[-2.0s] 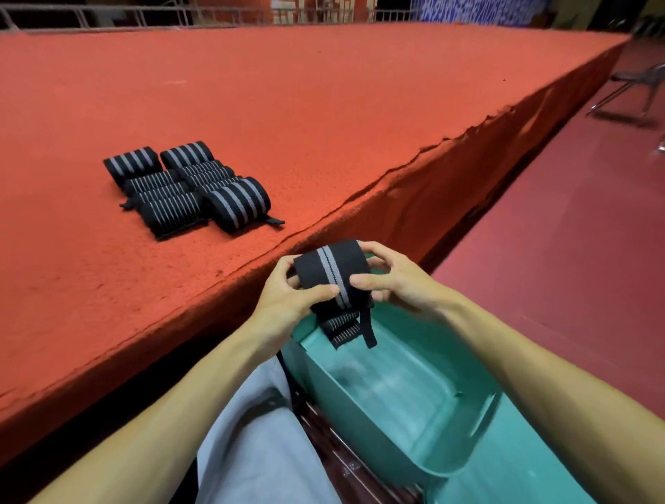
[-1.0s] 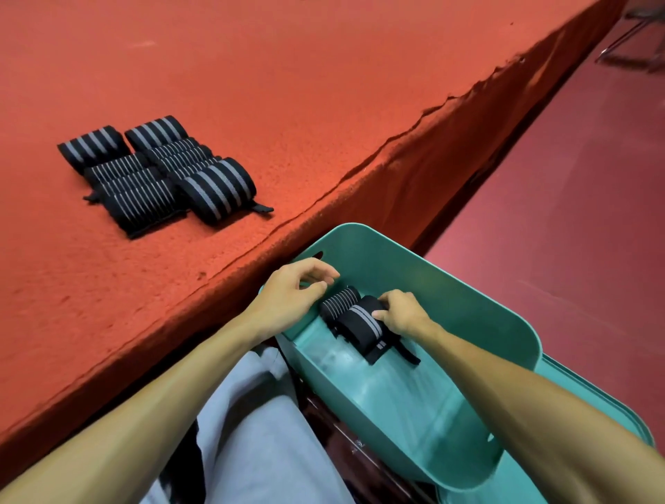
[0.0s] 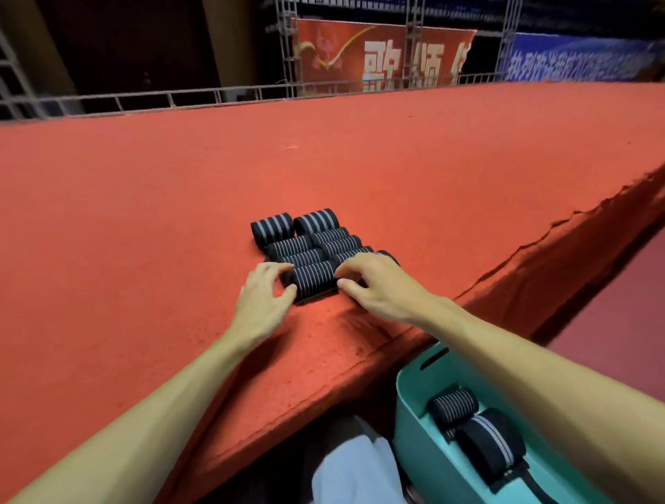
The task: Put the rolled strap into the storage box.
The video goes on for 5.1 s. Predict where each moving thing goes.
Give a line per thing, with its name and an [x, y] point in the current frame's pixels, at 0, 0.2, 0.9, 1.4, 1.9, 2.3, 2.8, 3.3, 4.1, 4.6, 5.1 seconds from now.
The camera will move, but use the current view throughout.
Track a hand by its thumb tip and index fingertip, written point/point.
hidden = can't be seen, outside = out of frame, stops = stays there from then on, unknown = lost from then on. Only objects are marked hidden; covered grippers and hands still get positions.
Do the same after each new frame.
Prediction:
black rolled strap with thin stripes: [313, 279] [314, 276] [242, 289] [242, 288] [331, 266] [507, 346] [502, 369] [502, 377] outside outside outside
black rolled strap with thin stripes: [302, 259] [302, 259] [296, 266] [292, 266] [410, 278] [556, 426] [520, 481] [529, 485] stops
left hand: [294, 286]/[293, 266] [311, 285]/[296, 263] [245, 297]/[225, 287] [244, 297]/[223, 287] [336, 277]/[306, 268] [504, 357]/[483, 338] [501, 382]/[482, 362] [499, 394]/[481, 369] [536, 466]/[534, 437] [529, 429]/[532, 423] [483, 373]/[492, 370]
right hand: [339, 279]/[336, 279] [339, 269]/[336, 270] [309, 257]/[304, 241] [305, 264]/[297, 248] [396, 292]/[419, 256] [561, 425]/[542, 398] [532, 479]/[525, 449] [564, 417]/[540, 411] [580, 501]/[566, 467] outside/[556, 486] [511, 390]/[506, 388]

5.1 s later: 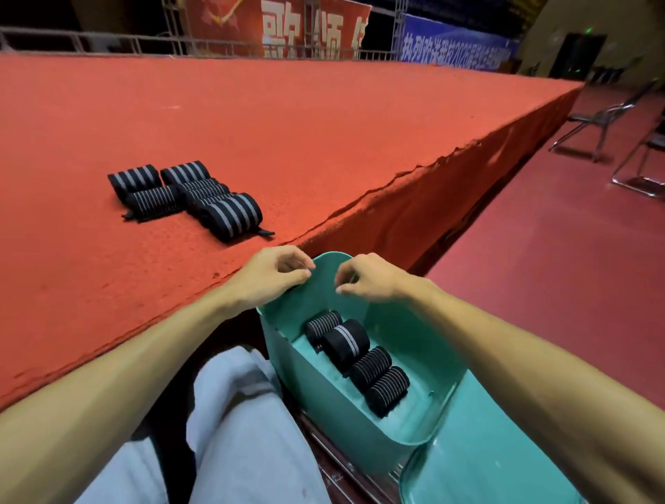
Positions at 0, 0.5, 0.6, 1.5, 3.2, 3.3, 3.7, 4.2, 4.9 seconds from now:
black rolled strap with thin stripes: [154, 202] [154, 202] [154, 202] [96, 198] hidden [179, 205] [280, 259] [279, 260] [296, 274]
black rolled strap with wide grey stripes: [185, 173] [185, 173] [185, 173] [185, 173] [230, 202] [277, 222] [344, 326] [298, 344] [306, 349]
left hand: [309, 273]/[315, 270] [132, 238]/[138, 229] [123, 236]/[127, 220] [96, 207]/[79, 193] unknown
right hand: [338, 289]/[338, 289] [197, 211]/[191, 214] [188, 206]/[181, 207] [166, 191]/[159, 187] [219, 212]/[219, 164] [264, 228]/[266, 187] [325, 324]/[329, 303] [287, 341]/[303, 328] [318, 259]/[308, 256]

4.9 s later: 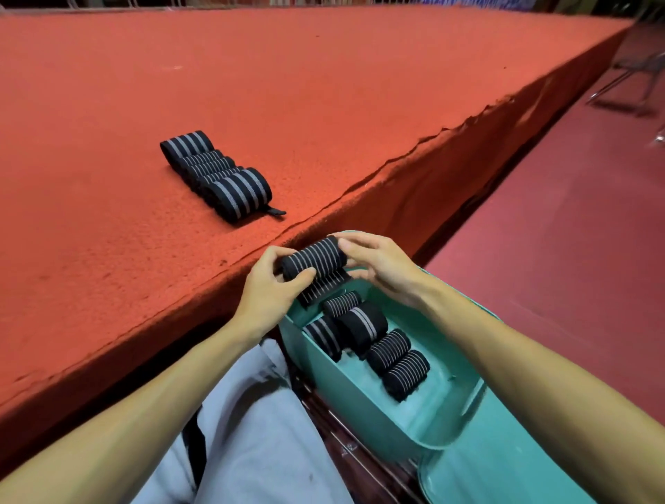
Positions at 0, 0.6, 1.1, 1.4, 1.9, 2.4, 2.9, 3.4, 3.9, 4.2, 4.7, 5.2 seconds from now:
black rolled strap with thin stripes: [313, 261] [370, 342] [351, 360] stops
black rolled strap with wide grey stripes: [240, 193] [240, 193] [240, 193] [240, 193] [240, 193] [242, 192] [167, 215] [152, 212] [203, 198] [320, 239] [377, 282] [363, 273]
black rolled strap with thin stripes: [221, 177] [221, 177] [221, 177] [221, 177] [221, 177] [221, 177] [221, 177] [223, 187] [280, 198] [391, 301] [433, 388] [435, 393]
left hand: [312, 269]/[300, 258] [331, 289]/[335, 276] [305, 284]/[314, 278] [295, 263]/[305, 260] [219, 204]/[211, 189] [251, 212]/[225, 185] [167, 227]/[153, 200] [163, 227]/[142, 205] [225, 222]/[188, 192] [326, 263]/[300, 223] [380, 299]/[356, 263] [365, 290]/[341, 254]
right hand: [338, 245]/[326, 241] [375, 334]/[373, 318] [356, 361]/[351, 342] [356, 309]/[352, 302] [277, 181]/[274, 173] [273, 187]/[271, 172] [252, 193]/[249, 172] [243, 195]/[236, 174] [290, 210]/[295, 184] [392, 300]/[396, 279] [438, 380]/[428, 359] [389, 248]/[374, 254]

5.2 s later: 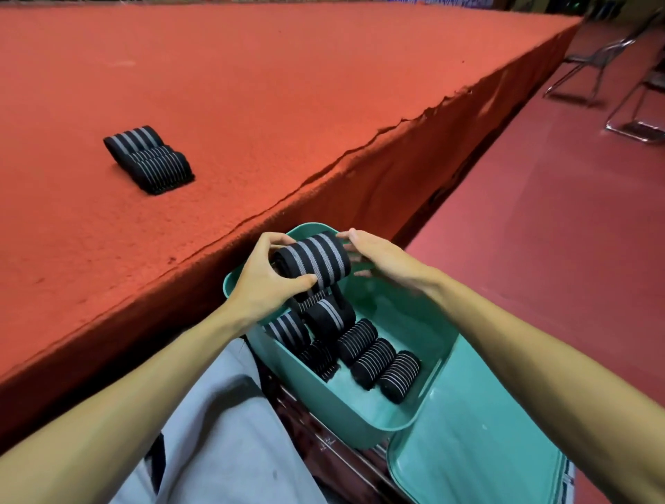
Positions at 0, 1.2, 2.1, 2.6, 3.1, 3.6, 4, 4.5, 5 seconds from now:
black rolled strap with wide grey stripes: [313, 261] [336, 364] [338, 374] stops
black rolled strap with thin stripes: [164, 171] [164, 171] [164, 171] [164, 171] [157, 171] [78, 189] [78, 188] [144, 183] [317, 262]
black rolled strap with thin stripes: [149, 157] [149, 157] [149, 157] [149, 157] [149, 157] [147, 162] [152, 166] [239, 192] [363, 353]
left hand: [319, 279]/[294, 244] [304, 302]/[304, 293] [189, 217]/[196, 209] [143, 185]/[130, 157] [152, 180]/[136, 155] [86, 198]/[66, 189] [89, 199]/[69, 187] [166, 204]/[139, 181] [319, 278]/[306, 258]
right hand: [343, 237]/[330, 244] [338, 375]/[329, 338] [248, 208]/[246, 208] [193, 178]/[187, 177] [204, 173]/[198, 167] [153, 160]/[153, 139] [153, 175]/[160, 156] [249, 186]/[243, 169] [368, 344]/[362, 326]

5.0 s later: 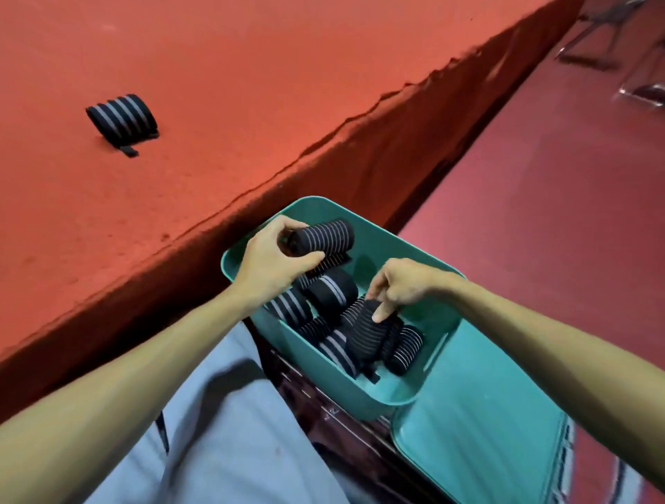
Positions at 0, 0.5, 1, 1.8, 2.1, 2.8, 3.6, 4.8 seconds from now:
black rolled strap with thin stripes: [320, 238] [330, 248] [335, 251] [325, 247] [352, 299] stops
black rolled strap with thin stripes: [369, 330] [378, 379] [379, 371] stops
black rolled strap with wide grey stripes: [122, 119] [122, 119] [122, 119] [122, 119] [122, 119] [122, 119] [122, 119] [241, 188]
left hand: [323, 255]/[309, 234] [331, 261]/[317, 243] [335, 263]/[322, 246] [325, 263]/[311, 244] [327, 278]/[326, 265] [215, 209]/[225, 199] [103, 140]/[88, 126] [247, 216]/[222, 182]
right hand: [374, 322]/[367, 304] [389, 379]/[373, 358] [383, 346]/[369, 328] [341, 251]/[330, 238] [358, 293]/[349, 278] [285, 203]/[280, 201] [165, 133]/[166, 132] [253, 186]/[250, 163]

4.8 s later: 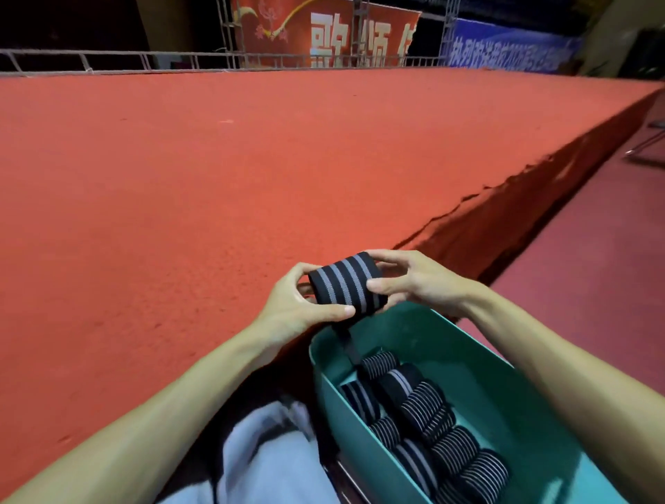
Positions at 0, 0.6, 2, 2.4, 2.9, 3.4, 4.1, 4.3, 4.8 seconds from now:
black rolled strap with wide grey stripes: [348, 286] [379, 359] [387, 367] [387, 367] [387, 367] [387, 367] hidden hidden hidden
teal plastic box lid: outside outside outside outside outside [566, 314] [446, 392] [449, 407] [434, 402]
left hand: [355, 317]/[331, 278] [370, 337]/[378, 326] outside outside outside [421, 330]/[407, 308] [334, 353]/[325, 358] [338, 361]/[327, 374] [334, 360]/[328, 360]
right hand: [363, 288]/[355, 261] [381, 347]/[382, 334] outside outside outside outside [561, 451]/[587, 435] [567, 454]/[580, 447] [546, 454]/[560, 455]

